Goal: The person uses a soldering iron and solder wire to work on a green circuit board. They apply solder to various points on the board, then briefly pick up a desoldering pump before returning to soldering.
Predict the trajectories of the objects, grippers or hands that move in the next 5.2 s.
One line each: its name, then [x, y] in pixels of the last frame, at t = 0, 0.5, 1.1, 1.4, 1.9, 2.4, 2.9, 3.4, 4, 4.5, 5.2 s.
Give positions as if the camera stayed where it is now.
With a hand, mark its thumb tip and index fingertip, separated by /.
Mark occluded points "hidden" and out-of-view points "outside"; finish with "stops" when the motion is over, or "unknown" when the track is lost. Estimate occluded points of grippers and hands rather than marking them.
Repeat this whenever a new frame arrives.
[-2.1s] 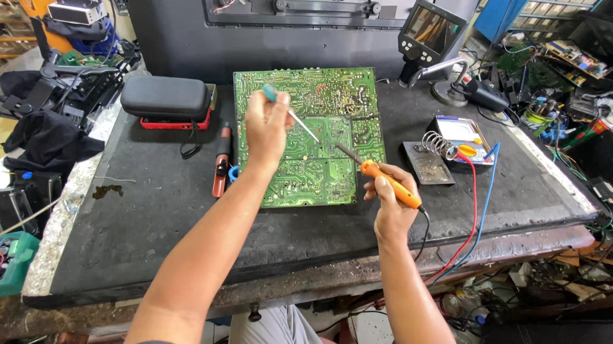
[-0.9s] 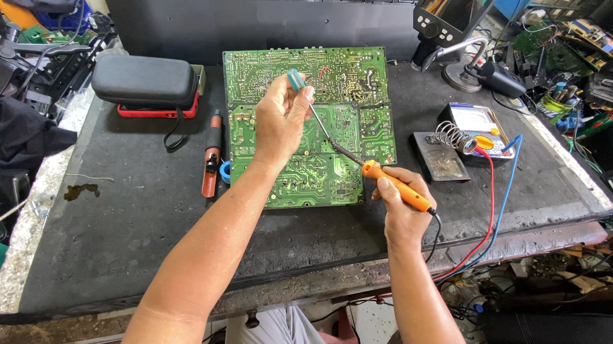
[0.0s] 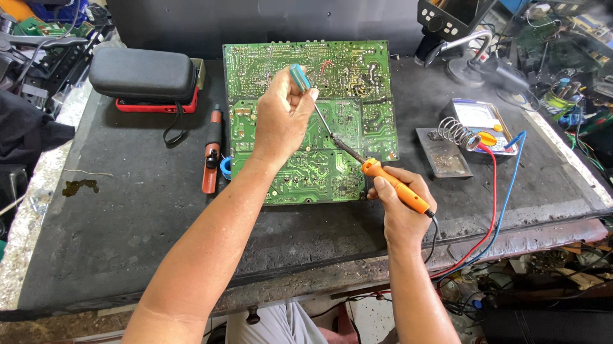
orange-handled soldering iron: [383, 176] [370, 186] [378, 181] stops
teal-handled screwdriver: [311, 97] [311, 97] [308, 96] [308, 97] [300, 92] [305, 96] [300, 94] [303, 96] [304, 96] [305, 97] [300, 95]
left hand: [310, 93]/[304, 71] [311, 91]/[304, 71] [308, 90]/[300, 71] [308, 91]/[300, 73] [297, 84]/[289, 68] [303, 90]/[296, 73] [299, 87]/[291, 72] [302, 89]/[295, 74] [302, 90]/[296, 74] [303, 90]/[297, 75] [296, 88]/[292, 73]
right hand: [377, 180]/[388, 167] [361, 193]/[373, 177] [374, 189]/[382, 176] [378, 185]/[385, 172] stops

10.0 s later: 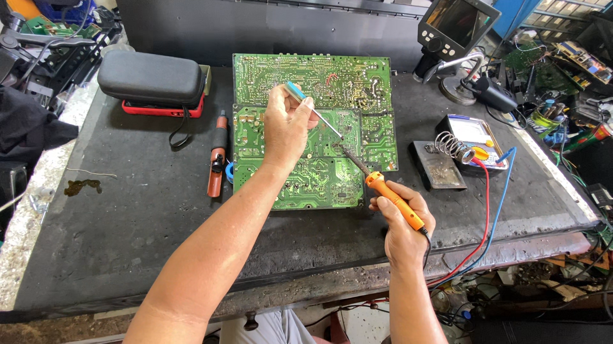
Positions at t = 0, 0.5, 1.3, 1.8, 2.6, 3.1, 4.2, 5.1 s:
right hand: [377, 199]/[389, 184] [377, 197]/[388, 183] [378, 198]/[390, 183] [376, 198]/[389, 183] [370, 198]/[383, 183] [370, 198]/[382, 182] [370, 198]/[383, 182] [364, 201]/[378, 186]

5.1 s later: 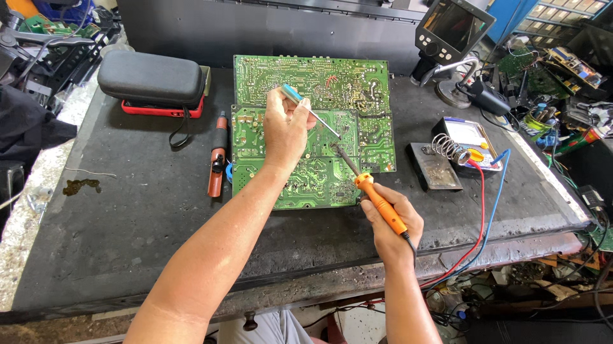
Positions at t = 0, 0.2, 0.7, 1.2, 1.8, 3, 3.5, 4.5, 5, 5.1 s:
orange-handled soldering iron: [372, 192] [379, 191] [376, 192] [377, 191] [380, 190] stops
left hand: [304, 100]/[295, 91] [304, 101]/[296, 91] [305, 101]/[296, 91] [305, 101]/[296, 91] [305, 102]/[297, 92] [310, 104]/[304, 92] stops
right hand: [364, 201]/[377, 186] [370, 199]/[384, 182] [374, 200]/[380, 186] [376, 201]/[382, 184] [382, 199]/[386, 185] stops

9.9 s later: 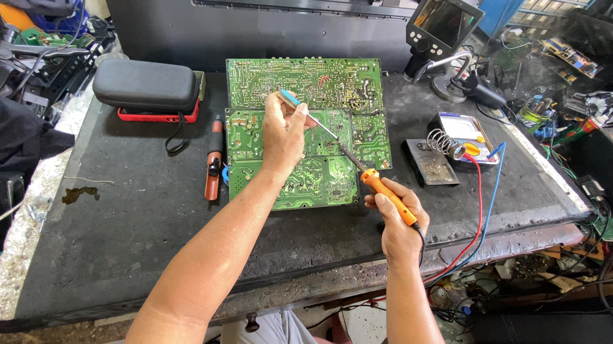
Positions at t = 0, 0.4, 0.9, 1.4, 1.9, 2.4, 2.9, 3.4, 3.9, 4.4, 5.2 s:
right hand: [377, 196]/[384, 180] [381, 195]/[388, 182] [364, 204]/[377, 188] [376, 200]/[384, 185] stops

